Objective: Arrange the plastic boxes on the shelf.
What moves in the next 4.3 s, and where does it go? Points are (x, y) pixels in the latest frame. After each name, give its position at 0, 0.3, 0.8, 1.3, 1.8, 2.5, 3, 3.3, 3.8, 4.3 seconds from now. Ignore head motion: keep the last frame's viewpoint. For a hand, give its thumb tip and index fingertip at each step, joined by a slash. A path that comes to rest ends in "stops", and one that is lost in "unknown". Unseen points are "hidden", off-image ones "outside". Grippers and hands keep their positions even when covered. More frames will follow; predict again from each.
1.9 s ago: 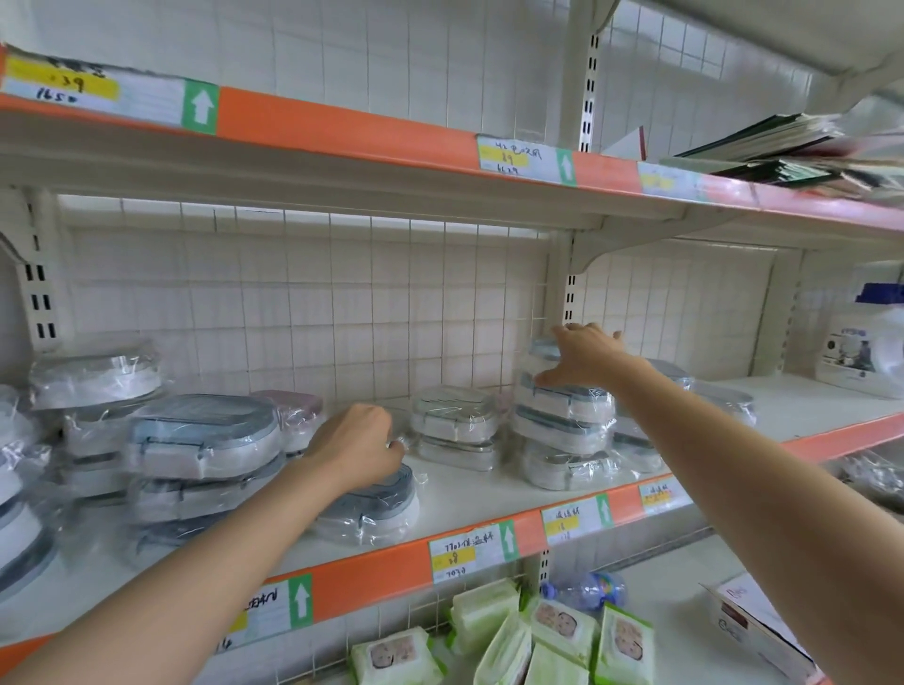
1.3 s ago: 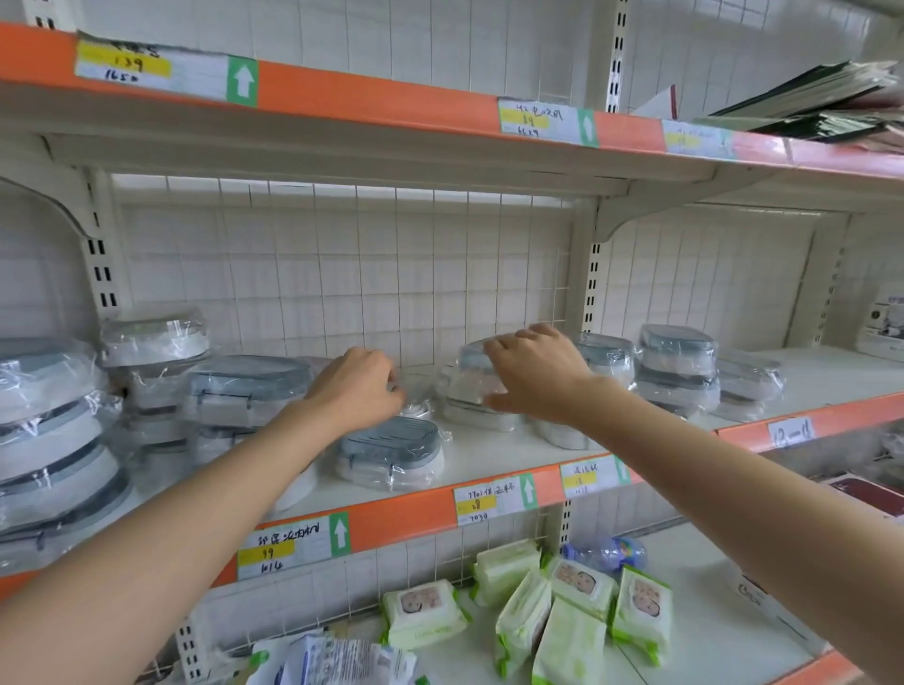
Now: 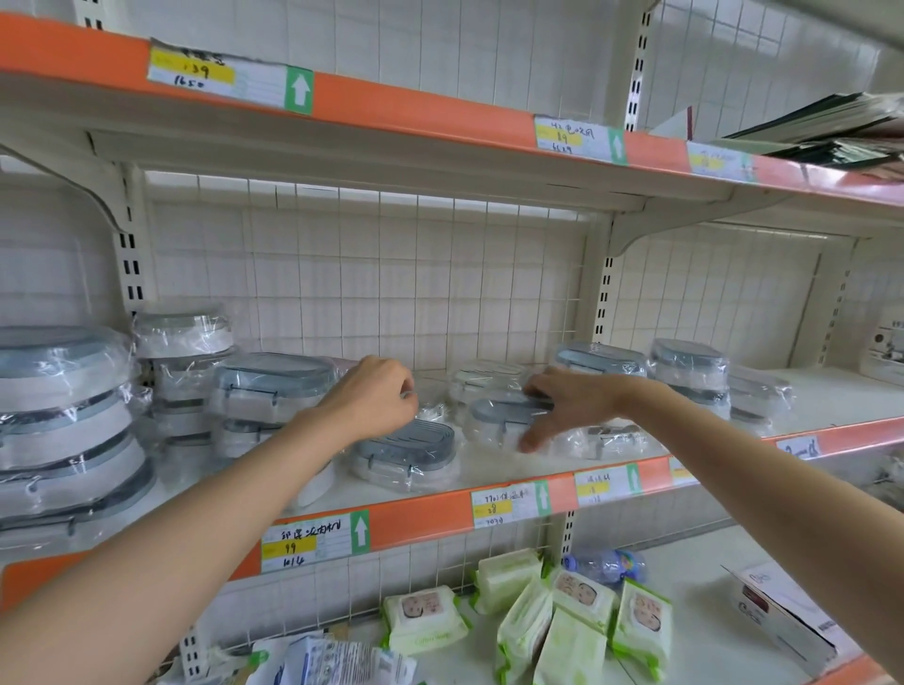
blue-lidded plastic box: (508, 421) (435, 400) (415, 424) stops
blue-lidded plastic box: (600, 363) (600, 363) (600, 363) (600, 363) (600, 363) (600, 363) (600, 363) (600, 363) (580, 351) (408, 385)
green-lidded plastic box: (429, 397) hidden hidden hidden (419, 389) (465, 333) (492, 355) stops
left hand: (403, 392)/(401, 409) (377, 382)/(381, 397) (369, 386)/(383, 397) (357, 391)/(372, 407) (350, 389)/(375, 402) (359, 385)/(372, 400) (377, 374)/(377, 394) (432, 374)/(436, 383) (383, 382)/(387, 391) (357, 389)/(368, 379)
right hand: (516, 449)/(537, 411) (427, 429)/(457, 381) (411, 370)/(434, 397) (438, 393)/(405, 383) (441, 404)/(393, 383) (444, 343)/(441, 300) (487, 350)/(512, 327) (574, 378)/(596, 349) (559, 364)/(583, 337) (399, 401)/(416, 353)

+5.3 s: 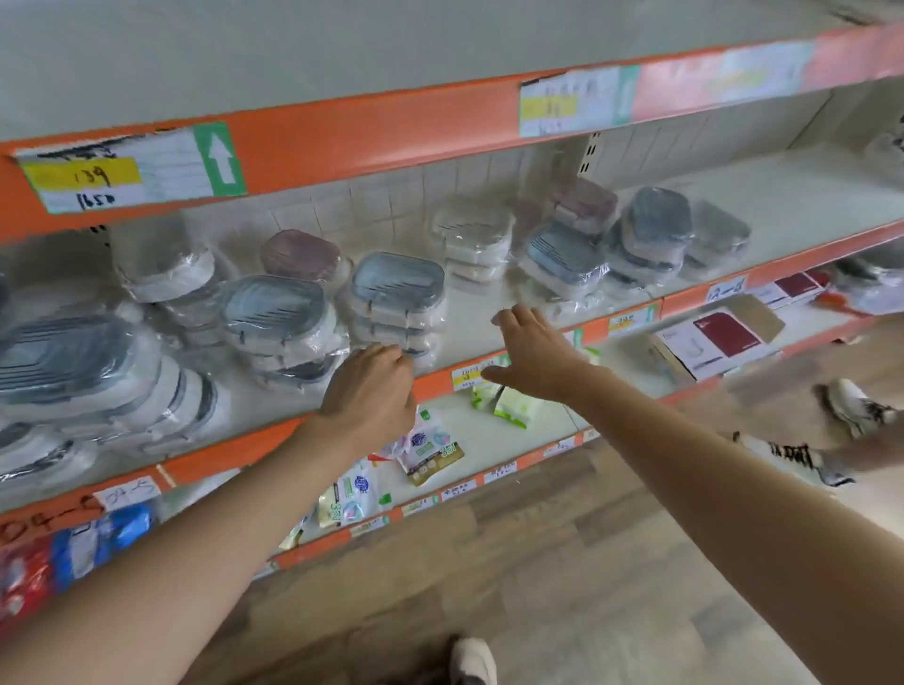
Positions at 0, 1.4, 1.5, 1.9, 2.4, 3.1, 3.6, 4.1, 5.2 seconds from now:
blue-lidded plastic box: (564, 257) (560, 282) (533, 277) (416, 267) (390, 266) stops
green-lidded plastic box: (562, 294) (562, 294) (562, 294) (562, 294) (562, 294) (562, 294) (542, 297) (564, 266) (471, 209)
left hand: (407, 378)/(406, 371) (511, 350)/(489, 331) (503, 360)/(482, 339) (443, 375)/(425, 357) (450, 366)/(436, 354) (515, 328)/(501, 313) (515, 333)/(500, 318) (504, 288)/(467, 266) (513, 292)/(499, 289)
right hand: (478, 367)/(494, 315) (564, 301)/(583, 263) (543, 299)/(555, 261) (428, 292)/(442, 240) (413, 285)/(432, 217) (567, 318)/(567, 260) (569, 319)/(572, 268) (570, 290)/(596, 247) (461, 200)/(479, 169)

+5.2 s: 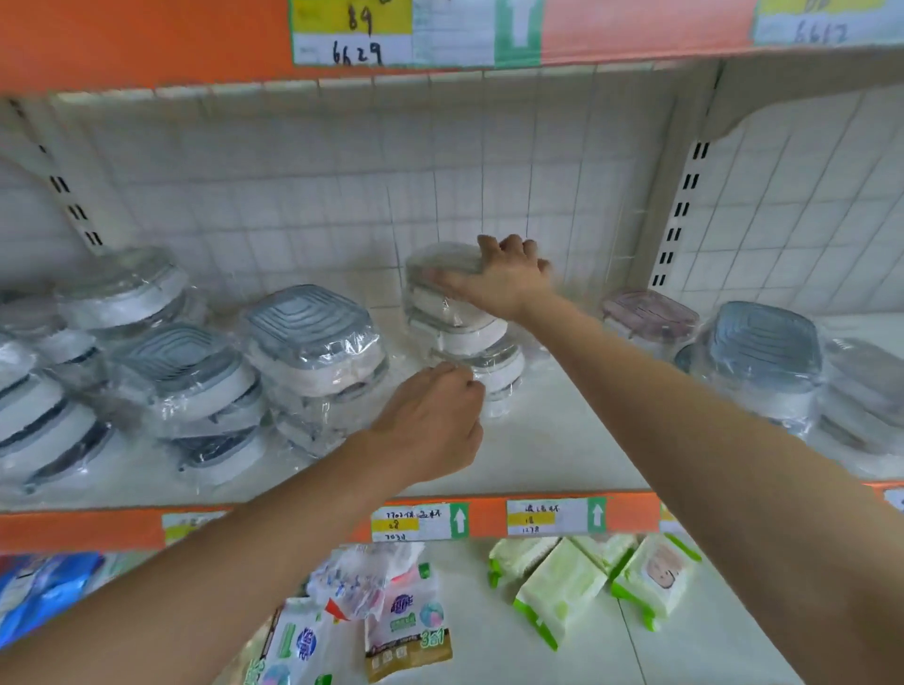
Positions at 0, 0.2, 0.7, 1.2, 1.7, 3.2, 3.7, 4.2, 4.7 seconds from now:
blue-lidded plastic box: (763, 356) (763, 356) (761, 364) (638, 339) (539, 435) (549, 455) stops
blue-lidded plastic box: (763, 403) (763, 403) (763, 403) (763, 403) (689, 363) (561, 427) stops
blue-lidded plastic box: (707, 433) (707, 433) (707, 433) (707, 433) (707, 433) (729, 429) (752, 388) (555, 371) (558, 373)
gray-lidded plastic box: (864, 384) (864, 384) (864, 384) (864, 384) (864, 384) (864, 384) (850, 360) (691, 422) (702, 432)
left hand: (480, 401)/(469, 393) (533, 410)/(527, 389) (824, 359)/(718, 377) (675, 374)/(626, 349) (542, 491)/(526, 397) (765, 454)/(698, 402) (772, 422)/(722, 351) (552, 402)/(538, 335) (555, 402)/(551, 332)
right hand: (430, 267)/(480, 244) (517, 276)/(548, 275) (846, 340)/(832, 340) (740, 379)/(756, 362) (667, 384)/(697, 341) (832, 373)/(807, 340) (823, 386)/(880, 333) (696, 457)/(693, 389) (685, 403)/(687, 350)

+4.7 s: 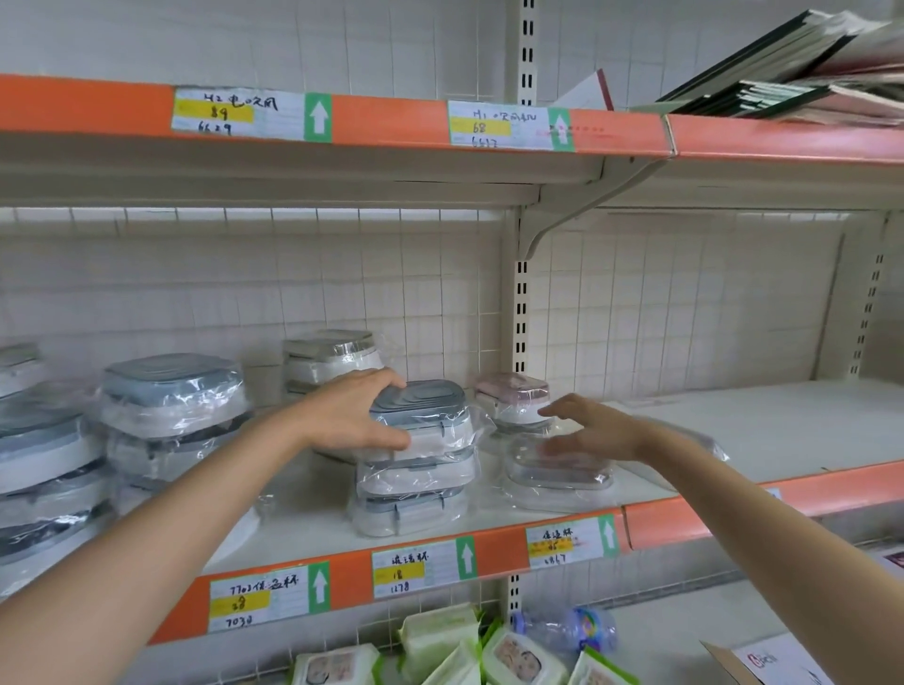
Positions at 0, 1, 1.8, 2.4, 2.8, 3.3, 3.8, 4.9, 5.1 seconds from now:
blue-lidded plastic box: (418, 419) (412, 411) (410, 414) (427, 412) (432, 415) (435, 415) (437, 400) (423, 408) (423, 408)
pink-lidded plastic box: (435, 414) (435, 414) (427, 388) (522, 368) (538, 397) (548, 411) (565, 408) (658, 437) (658, 437)
left hand: (413, 440)/(410, 385) (411, 437)/(416, 388) (408, 439)/(414, 389) (439, 424)/(439, 380) (454, 420)/(446, 379) (454, 422)/(444, 377) (461, 410)/(454, 370) (590, 470)/(559, 453) (575, 452)/(554, 454)
right hand: (536, 445)/(536, 406) (443, 391)/(450, 383) (451, 399)/(411, 366) (517, 374)/(540, 367) (526, 398)/(539, 385) (545, 415)/(559, 386) (563, 423)/(591, 385) (607, 409)/(624, 404) (582, 392)/(600, 383)

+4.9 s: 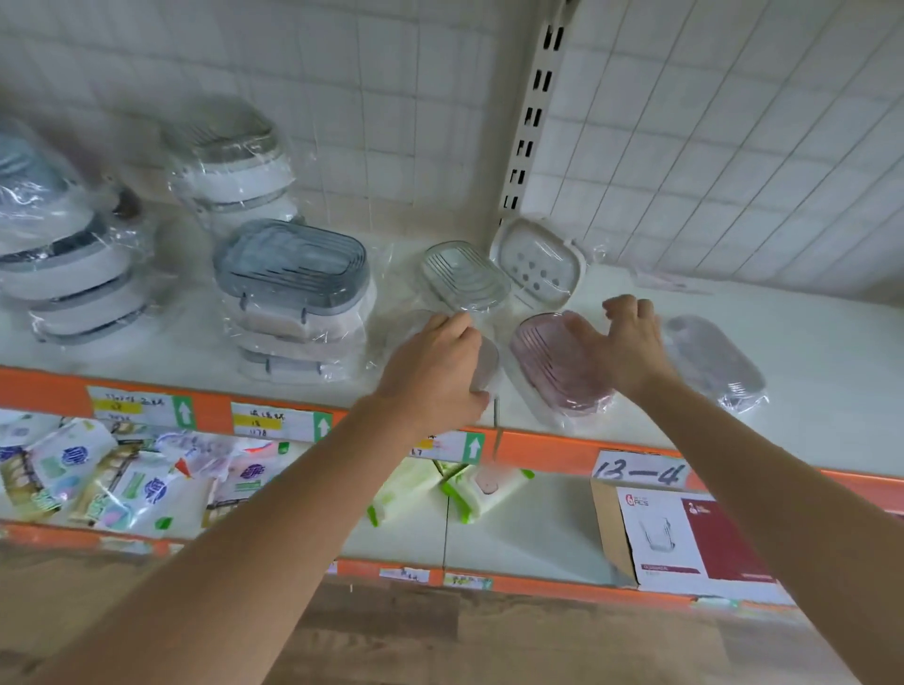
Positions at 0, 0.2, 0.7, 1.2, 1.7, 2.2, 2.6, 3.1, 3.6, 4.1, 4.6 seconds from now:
gray-lidded plastic box: (713, 363) (713, 363) (713, 363) (713, 363) (699, 355) (691, 357) (699, 313) (489, 286) (437, 327) (458, 330) (458, 330)
pink-lidded plastic box: (537, 263) (537, 263) (580, 250) (582, 334) (586, 327) stops
left hand: (489, 384)/(473, 348) (485, 358)/(470, 346) (482, 352)/(476, 342) (473, 376)/(472, 340) (472, 385)/(474, 340) (464, 387)/(471, 347) (474, 380)/(482, 325) (398, 409)/(410, 373) (392, 406)/(405, 372) (440, 321)/(446, 326) (433, 327)/(433, 336)
right hand: (565, 310)/(603, 300) (558, 271)/(599, 258) (597, 280)/(625, 244) (566, 389)/(595, 350) (684, 368)/(714, 341) (678, 377)/(711, 347) (688, 313)/(721, 296) (483, 315)/(519, 245) (431, 358)/(465, 291) (466, 253)/(492, 259) (430, 277)/(469, 274)

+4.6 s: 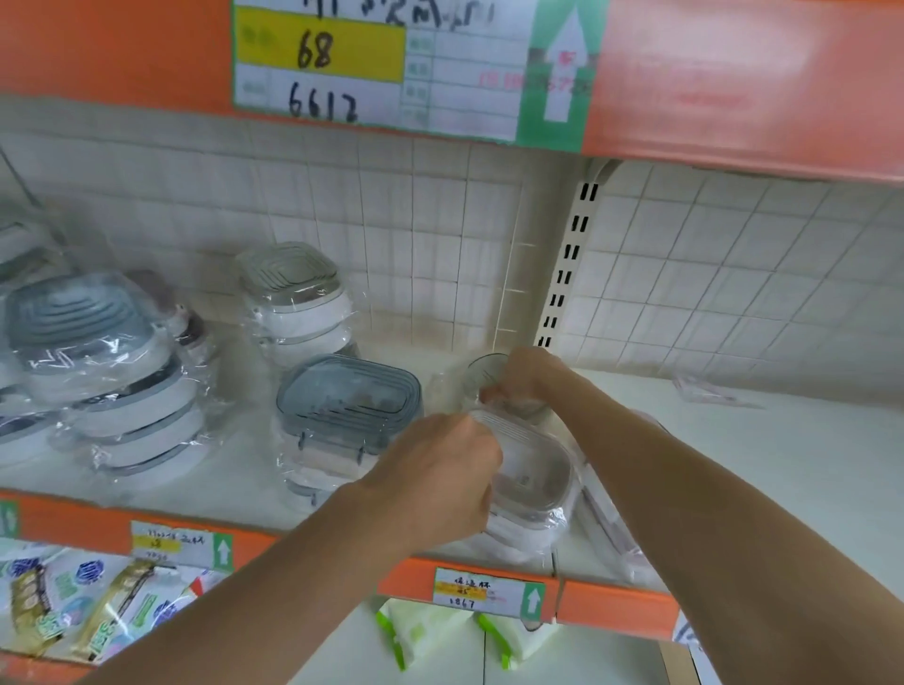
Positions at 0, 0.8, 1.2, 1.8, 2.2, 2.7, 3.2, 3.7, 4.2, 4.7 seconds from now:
green-lidded plastic box: (494, 381) (343, 349) (210, 390) (204, 342) (253, 238) (263, 255) (263, 244) stops
left hand: (487, 464)/(485, 471) (335, 569)/(355, 557) (135, 582)/(178, 545) outside (142, 408)/(183, 407) (187, 415)/(223, 413) (26, 608)/(55, 609) unknown
right hand: (473, 397)/(511, 393) (322, 363)/(356, 287) (160, 418)/(227, 330) (130, 352)/(225, 296) (203, 238)/(280, 204) (204, 233)/(266, 199) (151, 449)/(180, 388) outside unknown

